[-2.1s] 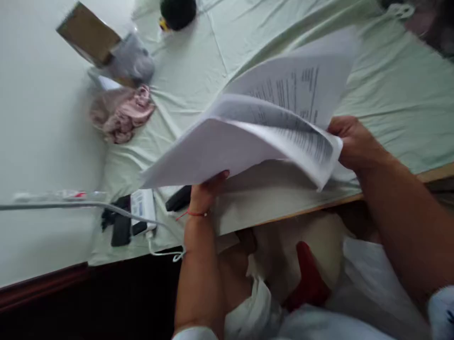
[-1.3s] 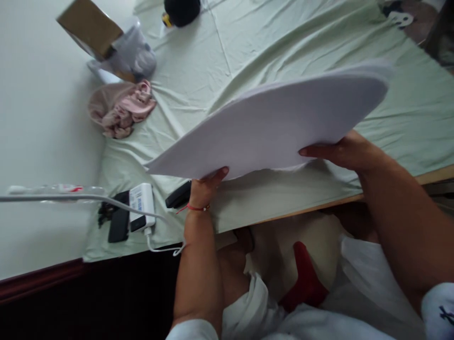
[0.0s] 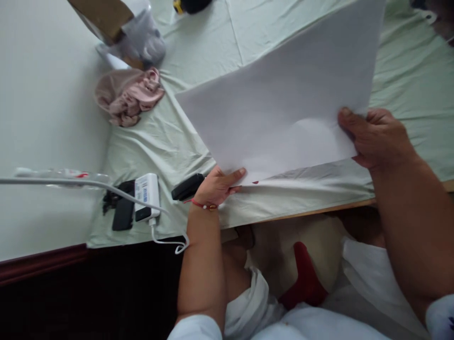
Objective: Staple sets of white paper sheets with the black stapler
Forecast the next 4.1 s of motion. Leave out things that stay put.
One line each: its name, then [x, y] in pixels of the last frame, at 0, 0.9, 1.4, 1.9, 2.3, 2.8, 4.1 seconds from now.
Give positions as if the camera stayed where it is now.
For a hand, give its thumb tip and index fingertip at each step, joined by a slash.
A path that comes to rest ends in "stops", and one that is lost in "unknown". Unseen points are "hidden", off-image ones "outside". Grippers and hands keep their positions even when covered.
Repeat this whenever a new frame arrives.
stack of white paper sheets: [284, 106] [287, 99] [287, 97] [287, 94] [289, 95] [278, 114] [277, 126]
left hand: [251, 170]/[243, 168] [250, 171]/[241, 182] [247, 167]/[239, 175] [247, 175]/[233, 176] [246, 168]/[235, 178] [240, 169]/[235, 187] [238, 175]/[239, 186]
right hand: [335, 105]/[340, 122] [339, 102]/[345, 117] [340, 99]/[348, 117] [340, 97]/[346, 113] [340, 101]/[341, 112] [320, 129]/[325, 128] [319, 137]/[319, 137]

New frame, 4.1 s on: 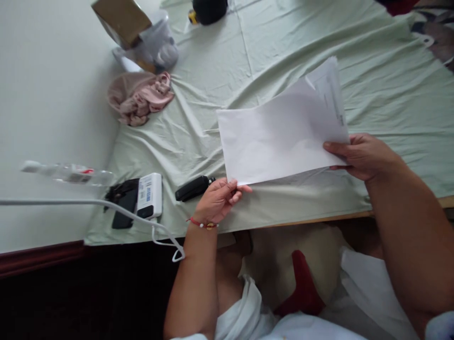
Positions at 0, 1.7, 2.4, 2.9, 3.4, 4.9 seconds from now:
stack of white paper sheets: [284, 134] [270, 132] [264, 146] [263, 143] [263, 142] [292, 117]
left hand: [244, 179]/[244, 190] [187, 178]/[197, 177] [189, 179]/[197, 181] [195, 181]/[202, 183] [201, 181]/[209, 186] [221, 154]/[225, 159]
right hand: [322, 147]/[323, 147] [302, 147]/[303, 151] [295, 154]/[293, 157] [294, 153]/[293, 155] [294, 152]/[292, 156] [331, 137]/[340, 131]

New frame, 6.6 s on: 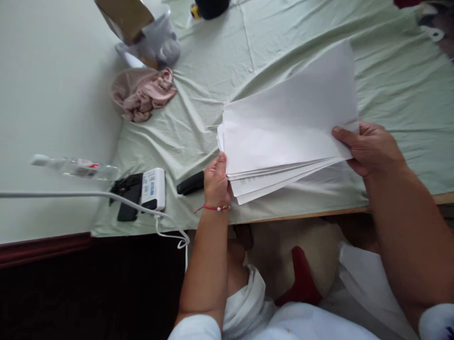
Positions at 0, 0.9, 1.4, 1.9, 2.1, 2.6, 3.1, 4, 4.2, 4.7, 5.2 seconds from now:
stack of white paper sheets: [291, 127] [298, 121] [293, 122] [289, 121] [287, 121] [283, 120] [283, 121] [287, 123] [287, 124] [281, 127] [266, 131]
left hand: [228, 149]/[232, 154] [226, 159]/[216, 163] [245, 158]/[235, 149] [247, 164]/[237, 153] [246, 157]/[235, 151] [247, 158]/[234, 149] [245, 154]/[238, 151] [256, 184]/[250, 186] [254, 178]/[249, 182] [242, 173]/[239, 187] [230, 181]/[230, 188]
right hand: [324, 130]/[333, 130] [331, 141]/[344, 122] [324, 148]/[331, 132] [321, 151]/[325, 130] [318, 152]/[320, 132] [325, 135]/[332, 137] [325, 139]/[330, 139] [327, 131]/[339, 132] [327, 130]/[335, 134] [315, 131]/[325, 136] [305, 138]/[309, 137]

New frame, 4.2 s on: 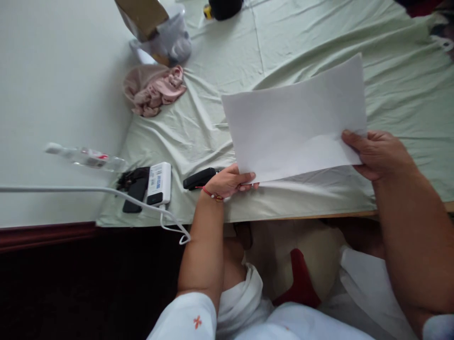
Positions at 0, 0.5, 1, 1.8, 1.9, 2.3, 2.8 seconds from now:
stack of white paper sheets: [297, 126] [290, 127] [275, 131] [268, 139] stops
left hand: [261, 177]/[255, 180] [249, 171]/[245, 184] [238, 177]/[236, 185] [225, 182]/[219, 190] [223, 184]/[218, 190] [211, 184]/[213, 187] [204, 177]/[207, 168]
right hand: [335, 133]/[343, 138] [323, 134]/[333, 139] [313, 140]/[317, 139] [299, 148]/[302, 149] [297, 150]/[300, 149] [293, 149]/[297, 150] [295, 150]/[295, 152]

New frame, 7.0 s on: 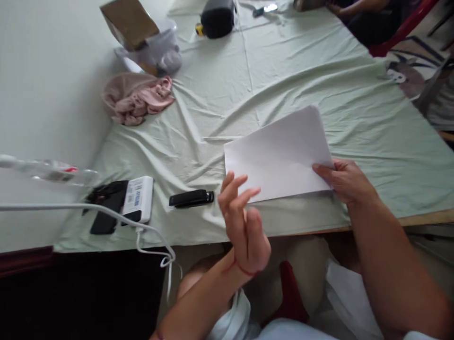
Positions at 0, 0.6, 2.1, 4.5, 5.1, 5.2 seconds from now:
stack of white paper sheets: [280, 159] [299, 151] [305, 139] [297, 163] [293, 153] [293, 155]
right hand: [307, 168]/[310, 168] [329, 165]/[337, 160] [334, 154]/[345, 152] [322, 172]/[331, 159] [327, 166]/[333, 156] [326, 167]/[331, 156]

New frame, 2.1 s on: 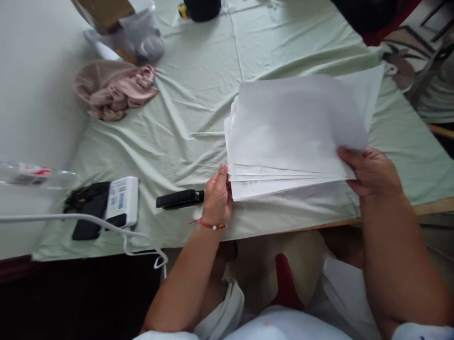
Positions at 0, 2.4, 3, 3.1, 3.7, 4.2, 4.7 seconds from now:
stack of white paper sheets: [298, 134] [290, 159] [286, 149] [286, 151] [292, 144] [283, 144] [275, 140]
left hand: [230, 158]/[239, 168] [241, 176]/[236, 172] [241, 175]/[235, 162] [243, 175]/[237, 164] [247, 178]/[254, 187] [244, 188]/[235, 190] [239, 174]/[230, 175]
right hand: [328, 149]/[339, 147] [316, 168]/[325, 154] [320, 162]/[326, 151] [319, 163]/[325, 151] [328, 155]/[333, 150] [320, 161]/[320, 161] [315, 169]/[320, 169]

